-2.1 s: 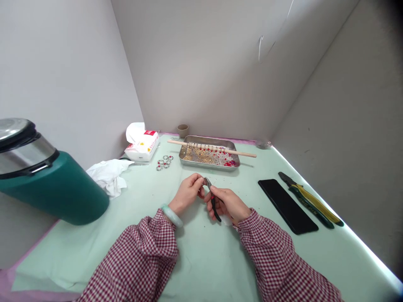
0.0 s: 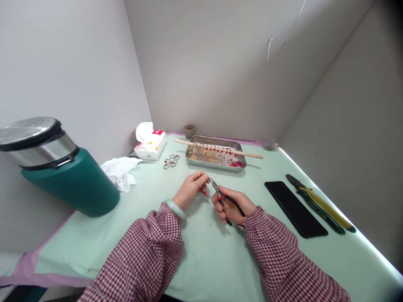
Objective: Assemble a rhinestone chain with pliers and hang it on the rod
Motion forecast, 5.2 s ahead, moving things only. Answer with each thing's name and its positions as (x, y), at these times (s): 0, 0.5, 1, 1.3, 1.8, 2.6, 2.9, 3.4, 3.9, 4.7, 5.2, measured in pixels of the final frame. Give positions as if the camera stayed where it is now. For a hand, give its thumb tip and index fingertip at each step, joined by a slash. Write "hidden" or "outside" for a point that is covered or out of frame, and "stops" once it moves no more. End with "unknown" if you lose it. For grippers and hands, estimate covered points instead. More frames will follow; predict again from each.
black-handled pliers: (223, 200) (222, 190) (222, 199) (223, 203) (224, 194) (224, 202) (224, 206) (224, 206) (223, 207) hidden hidden
small beaded wire ring: (208, 179) (204, 175) (215, 182) (215, 182) (217, 184) (212, 185) (212, 184) (212, 187) (212, 185) (211, 188) (210, 190)
left hand: (209, 175)/(208, 181) (203, 173)/(207, 175) (212, 179)/(216, 183) (214, 179)/(216, 185) (216, 184)/(214, 186) (208, 173)/(219, 171) (200, 168)/(217, 171) (206, 174)/(224, 174) (194, 165)/(217, 167) (196, 166)/(222, 170) (197, 166)/(222, 170)
right hand: (219, 188)/(214, 200) (218, 189)/(219, 191) (220, 185)/(215, 185) (219, 184)/(216, 188) (216, 188)/(217, 181) (214, 187)/(216, 187) (215, 188)/(217, 177) (214, 188)/(212, 192) (213, 190)/(213, 187) (209, 194)/(208, 190) (210, 196)/(210, 186)

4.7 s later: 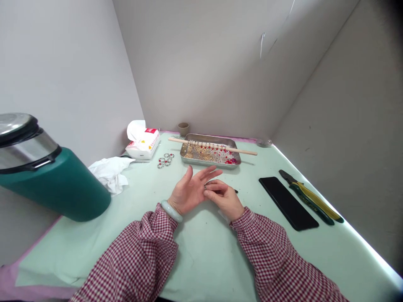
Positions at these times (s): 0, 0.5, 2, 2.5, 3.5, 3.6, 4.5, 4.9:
left hand: (190, 164)/(217, 167) (191, 164)/(216, 167) (215, 190)/(219, 182) (177, 171)/(170, 169) (168, 163)/(163, 159) (167, 164)/(162, 159) (170, 164)/(164, 163) (166, 158)/(163, 155)
right hand: (205, 192)/(204, 188) (205, 194)/(205, 184) (214, 185)/(211, 177) (214, 180)/(209, 183) (212, 181)/(208, 185) stops

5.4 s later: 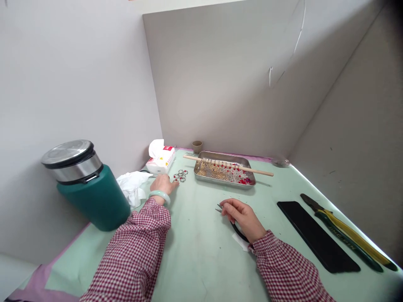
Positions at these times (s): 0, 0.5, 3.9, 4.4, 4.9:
left hand: (177, 182)/(169, 179) (181, 180)/(177, 180) unknown
right hand: (225, 203)/(221, 206) (225, 204)/(221, 206) (238, 216)/(230, 212) stops

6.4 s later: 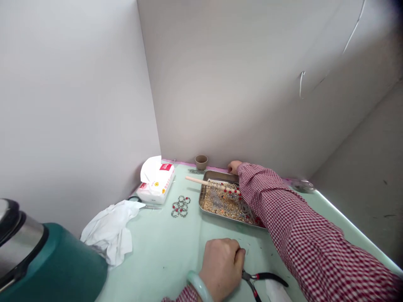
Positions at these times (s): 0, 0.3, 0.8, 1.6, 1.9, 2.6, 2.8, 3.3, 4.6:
long thin silver wire: hidden hidden hidden (239, 193) (254, 234) (244, 220) stops
wooden rod with beaded rings: (230, 189) (230, 189) (230, 189) (230, 189) (230, 189) (235, 187) (234, 186) (235, 179) (235, 182)
left hand: (241, 249)/(239, 259) (241, 250)/(239, 260) (241, 251)/(238, 259) (239, 237)/(243, 245) (257, 257)/(254, 260) (245, 243)/(243, 250) stops
right hand: (227, 172)/(227, 171) (229, 169)/(229, 167) (229, 167)/(230, 165) (239, 196)/(242, 199) (253, 233)/(253, 237) (262, 198)/(260, 197) (263, 196)/(258, 193) (258, 187)/(257, 186) (264, 192)/(263, 186)

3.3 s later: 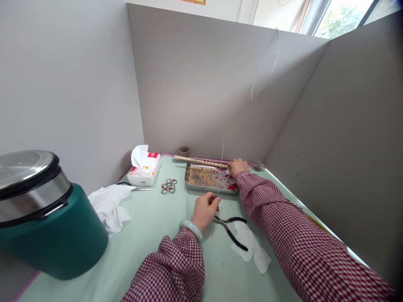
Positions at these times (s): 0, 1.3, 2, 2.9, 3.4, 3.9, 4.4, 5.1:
black-handled pliers: (229, 226) (229, 226) (229, 226) (236, 203) (242, 211) stops
long thin silver wire: (219, 186) (220, 185) (216, 178) (206, 176) (207, 177) (208, 179) (206, 174) (285, 141)
small white tissue piece: (251, 246) (251, 246) (251, 246) (251, 246) (228, 229) (227, 220) (245, 241) hidden
left hand: (219, 198)/(219, 203) (219, 198)/(219, 203) (215, 193)/(217, 197) (213, 198)/(213, 197) (218, 198)/(215, 197) (217, 198)/(215, 197) (215, 198)/(213, 195) (269, 194)/(270, 193)
right hand: (228, 166)/(228, 167) (232, 169)/(231, 166) (227, 223)/(225, 213) (239, 207)/(238, 204) (233, 212)/(230, 213) (238, 225)/(229, 220) (252, 241)/(246, 240) unknown

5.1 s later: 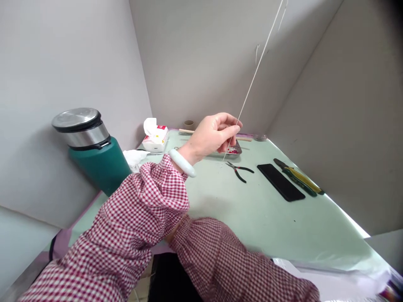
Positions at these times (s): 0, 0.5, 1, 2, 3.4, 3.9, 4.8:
long thin silver wire: (251, 84) (221, 124) (205, 141) (211, 161) (214, 163) (213, 158) (209, 156)
left hand: (241, 129)/(243, 128) (223, 140)/(223, 140) (208, 155)/(209, 155) (213, 161)/(213, 164) (216, 163)/(215, 166) (214, 160)/(217, 161) (210, 156)/(213, 156)

